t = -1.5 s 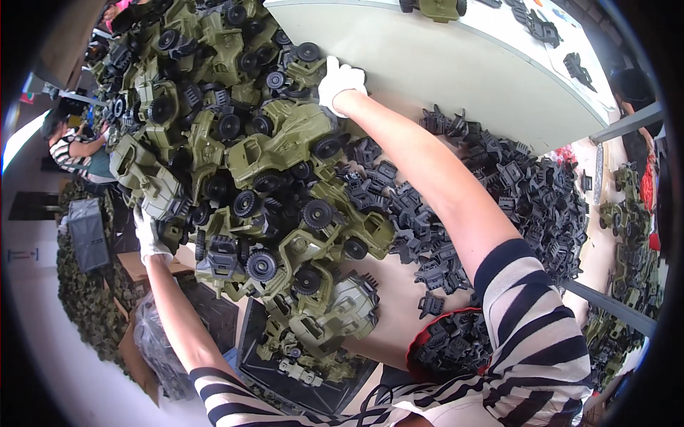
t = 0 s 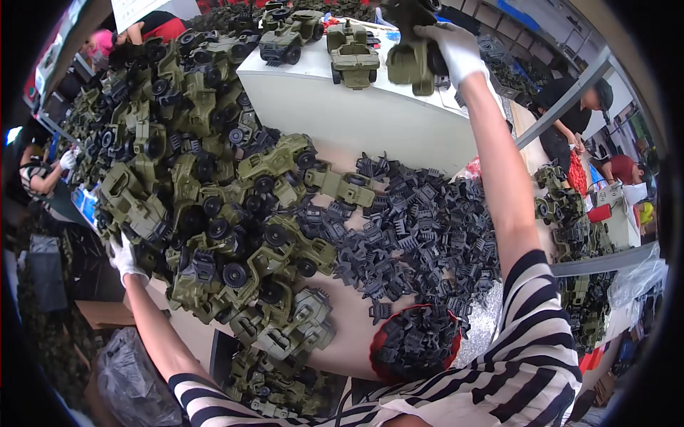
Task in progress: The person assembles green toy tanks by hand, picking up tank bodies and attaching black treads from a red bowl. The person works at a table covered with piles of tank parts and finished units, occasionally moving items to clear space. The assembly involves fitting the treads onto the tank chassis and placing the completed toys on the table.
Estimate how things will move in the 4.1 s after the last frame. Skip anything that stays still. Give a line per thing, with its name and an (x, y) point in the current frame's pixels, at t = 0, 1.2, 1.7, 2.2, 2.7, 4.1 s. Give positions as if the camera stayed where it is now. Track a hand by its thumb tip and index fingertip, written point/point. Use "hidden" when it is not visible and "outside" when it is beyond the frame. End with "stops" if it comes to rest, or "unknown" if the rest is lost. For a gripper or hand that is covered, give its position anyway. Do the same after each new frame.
green toy vehicle: (413, 51) (377, 63) stops
green toy vehicle: (276, 162) (227, 134) hidden hidden hidden hidden
green toy vehicle: (291, 189) (291, 189) (291, 189) (292, 165) (414, 93) (443, 64)
pile of black plastic parts: (417, 235) (417, 235) (417, 235) (417, 235) (417, 235) (403, 234)
right hand: (420, 32)/(426, 37) (280, 140)/(286, 115) (285, 13)/outside (297, 169)/(304, 167) (449, 94)/(437, 71) (308, 200)/(312, 185)

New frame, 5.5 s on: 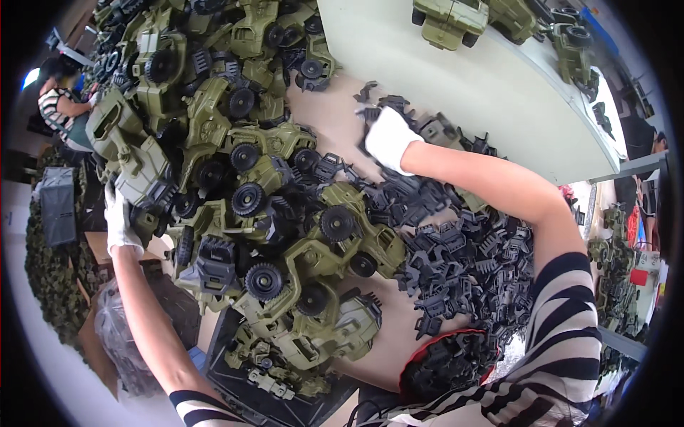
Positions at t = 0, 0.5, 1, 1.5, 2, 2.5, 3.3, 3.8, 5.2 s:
green toy vehicle: (360, 228) (360, 228) (360, 228) (360, 228) (360, 228) (360, 228) (360, 228) (360, 228) (405, 240)
green toy vehicle: (269, 147) (269, 147) (269, 147) (274, 134) (287, 138) (280, 134) (287, 128) stops
pile of black plastic parts: (460, 230) (465, 230) (467, 245) (471, 233) (471, 233) (471, 233) (471, 233) (479, 234) (489, 275)
left hand: (120, 181)/(118, 176) (118, 184)/(114, 177) (116, 186)/(118, 180) (108, 198)/(119, 198) (111, 190)/(120, 191) (122, 184)/(112, 177) (119, 188)/(109, 182) (120, 184)/(110, 176) (120, 174)/(110, 176)
right hand: (372, 140)/(377, 134) (341, 134)/(347, 102) (385, 157)/(389, 141) (306, 154)/(298, 151) (327, 148)/(329, 136) (306, 152)/(277, 114) (319, 137)/(317, 127) (304, 207)/(301, 181) (432, 208)/(408, 199)

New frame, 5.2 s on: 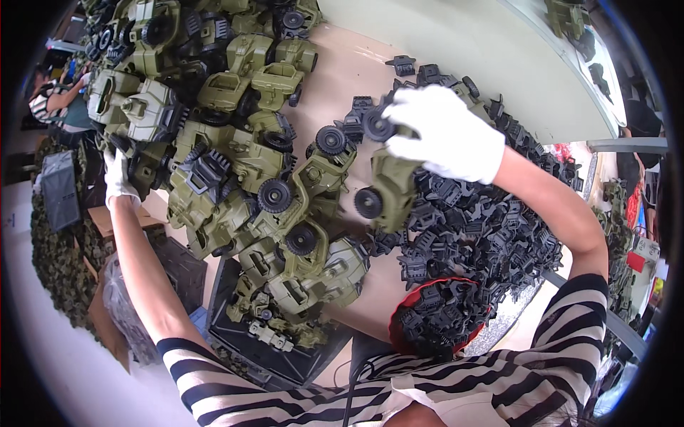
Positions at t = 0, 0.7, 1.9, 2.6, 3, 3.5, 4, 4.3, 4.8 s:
green toy vehicle: (391, 176) (334, 57) (328, 83) (328, 83) (328, 83) hidden hidden hidden hidden
green toy vehicle: (305, 240) (305, 240) (305, 240) (305, 240) (305, 240) (319, 144) stops
pale green toy vehicle with grille: (326, 278) (326, 278) (326, 278) (326, 278) (326, 278) (326, 278) (332, 266) (333, 237) (343, 233)
pale green toy vehicle with grille: (265, 259) (265, 259) (265, 259) (265, 259) (265, 259) (265, 259) (279, 251) (284, 240) (293, 240)
pile of black plastic parts: (481, 208) (481, 208) (481, 208) (461, 203) (472, 197) stops
left hand: (121, 138)/(111, 143) (124, 137)/(111, 144) (126, 137)/(112, 141) (109, 144)/(111, 142) (112, 146)/(112, 145) (113, 143)/(113, 143) (123, 132)/(116, 135) (121, 139)/(122, 133) (108, 165)/(113, 157)
right hand: (419, 148)/(394, 136) (326, 85)/(346, 63) (314, 38)/(318, 14) (413, 149)/(410, 137) (364, 176)/(332, 158) (341, 101)/(332, 91) (301, 303)/(269, 301) (322, 283)/(286, 288) (347, 286)/(318, 283)

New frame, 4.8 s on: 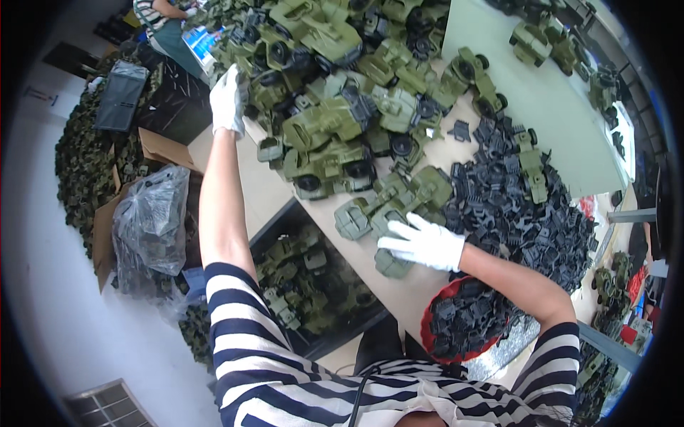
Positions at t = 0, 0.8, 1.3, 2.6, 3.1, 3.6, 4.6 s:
green toy vehicle: (531, 165) (524, 150) (524, 161) (488, 95) stops
pale green toy vehicle with grille: (415, 213) (410, 236) stops
pale green toy vehicle with grille: (372, 205) (396, 200) stops
pile of black plastic parts: (518, 213) (518, 213) (518, 213) (535, 231) (549, 242) (546, 253) (542, 245)
left hand: (229, 72)/(230, 71) (419, 283)/(425, 269) (427, 292)/(424, 281) (511, 233)/(487, 195) (509, 191)/(495, 174) (513, 201)/(500, 179) (466, 109)/(453, 87)
right hand: (403, 261)/(380, 250) (520, 165)/(528, 163) (529, 161)/(532, 166) (485, 179)/(488, 170) (497, 141)/(506, 124) (522, 177)/(524, 168) (470, 181)/(462, 176)

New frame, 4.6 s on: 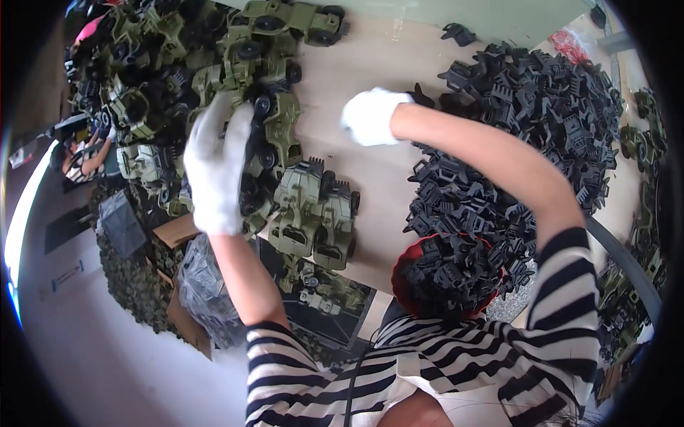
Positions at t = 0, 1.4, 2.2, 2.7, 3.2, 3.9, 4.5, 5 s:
red bowl of black parts: (447, 278) (447, 278) (451, 279) (450, 244) (443, 248) (368, 319) (291, 338) (238, 291)
left hand: (245, 116)/(227, 101) (466, 184)/(417, 134) (433, 311)/(437, 285) (396, 249)/(394, 233) (386, 261)/(386, 243) (339, 343)/(339, 330) (281, 352)/(285, 343) (234, 302)/(239, 294)
right hand: (368, 128)/(361, 124) (499, 211)/(535, 214) (449, 310)/(473, 289) (502, 263)/(501, 251) (499, 261)/(498, 246) (410, 305)/(406, 290) (302, 323)/(308, 318) (245, 283)/(251, 276)

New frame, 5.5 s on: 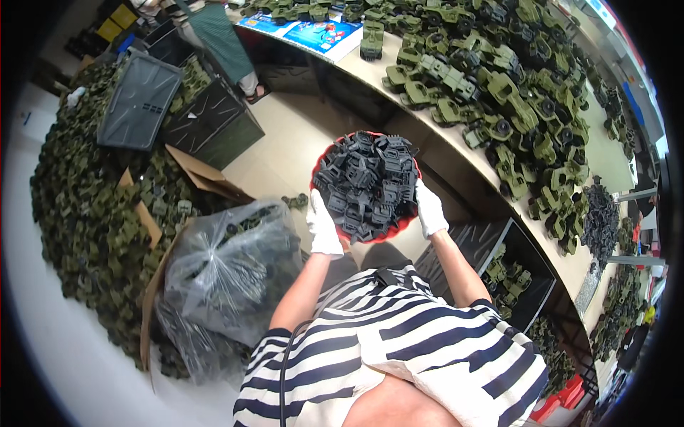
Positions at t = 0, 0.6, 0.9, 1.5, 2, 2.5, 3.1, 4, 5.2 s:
red bowl of black parts: (367, 187) (321, 46) (327, 37) stops
green toy vehicle body with wheels: (296, 202) (296, 202) (296, 202) (296, 203) (275, 145) (253, 63) (279, 20) outside outside
left hand: (312, 192)/(314, 191) (287, 55)/(295, 58) (300, 42)/(304, 48) (301, 196)/(300, 211) (275, 154)/(289, 142) (265, 76)/(286, 61) (266, 25)/(270, 25) (300, 7)/(328, 2) outside
right hand: (415, 188)/(413, 181) (361, 60)/(356, 66) (370, 56)/(370, 63) (353, 141)/(356, 148) (329, 128)/(332, 131) (283, 48)/(279, 55) (285, 42)/(303, 32) outside/(337, 3) outside

